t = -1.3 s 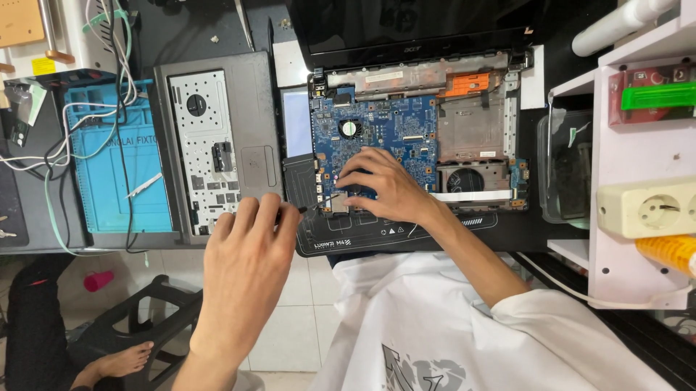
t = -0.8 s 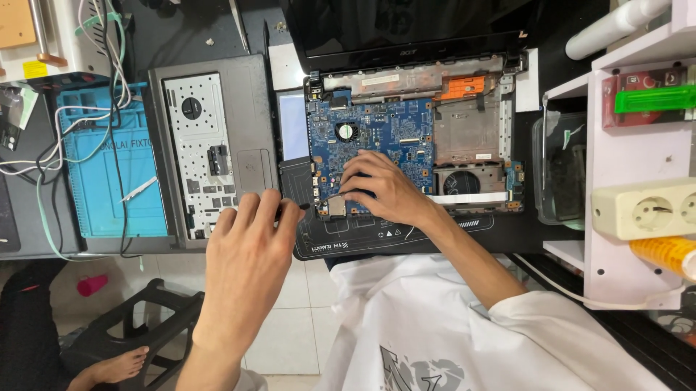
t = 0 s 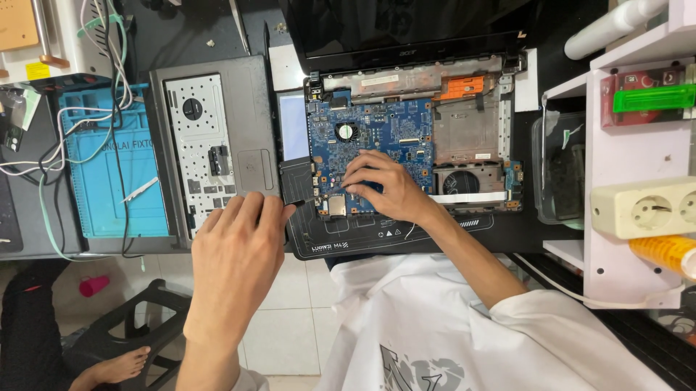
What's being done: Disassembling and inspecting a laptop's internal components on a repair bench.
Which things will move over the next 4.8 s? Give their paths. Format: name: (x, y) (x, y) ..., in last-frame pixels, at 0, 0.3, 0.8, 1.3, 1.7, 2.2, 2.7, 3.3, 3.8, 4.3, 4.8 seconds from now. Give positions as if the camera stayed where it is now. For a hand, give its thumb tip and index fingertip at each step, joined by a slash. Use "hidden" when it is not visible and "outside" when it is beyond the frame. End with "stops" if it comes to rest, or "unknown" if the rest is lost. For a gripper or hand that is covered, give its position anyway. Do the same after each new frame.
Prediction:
black-handled screwdriver: (301, 202) (304, 198) (315, 193) (341, 183) (353, 177) (353, 167) (359, 163) (357, 163) (344, 128) (357, 95) (382, 91)
left hand: (287, 208)/(269, 221) (286, 206)/(270, 212) (290, 207)/(282, 204) (322, 193)/(304, 197) (341, 183)/(319, 188) (343, 171)/(322, 172) (347, 166)/(329, 161) (345, 166)/(334, 155) (333, 138)/(318, 135) (328, 109)/(331, 102) (345, 109)/(359, 88)
right hand: (349, 192)/(345, 188) (355, 185)/(350, 181) (371, 179)/(367, 176) (400, 172)/(396, 166) (395, 173)/(390, 168) (408, 159)/(401, 158) (414, 157)/(407, 155) (411, 160)/(404, 159) (401, 154)/(400, 121) (386, 166)/(384, 140) (389, 167)/(386, 139)

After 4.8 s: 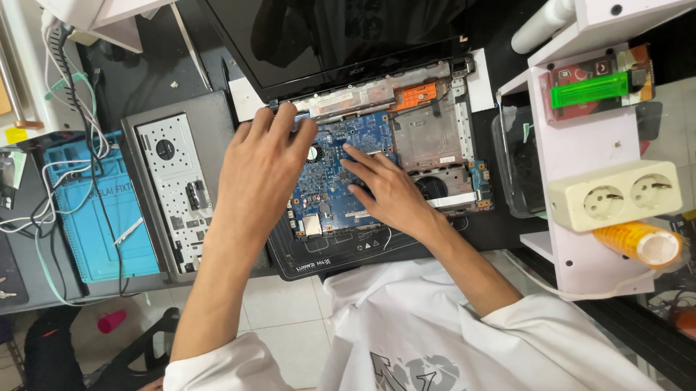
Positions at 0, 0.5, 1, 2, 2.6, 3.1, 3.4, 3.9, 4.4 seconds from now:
black-handled screwdriver: (322, 127) hidden hidden (306, 191) (322, 201) (246, 176) (256, 162) (253, 164) (252, 170)
left hand: (289, 149)/(299, 128) (281, 143)/(279, 123) (280, 137)/(284, 113) (282, 195)/(281, 196) (300, 205)/(298, 206) (252, 192)/(252, 198) (262, 176)/(259, 189) (274, 178)/(266, 177) (244, 211)/(226, 205)
right hand: (353, 190)/(346, 163) (352, 190)/(345, 163) (353, 191)/(346, 163) (374, 178)/(373, 171) (362, 192)/(358, 184) (369, 178)/(364, 155) (368, 181)/(363, 157) (368, 183)/(363, 157) (326, 164)/(322, 156)

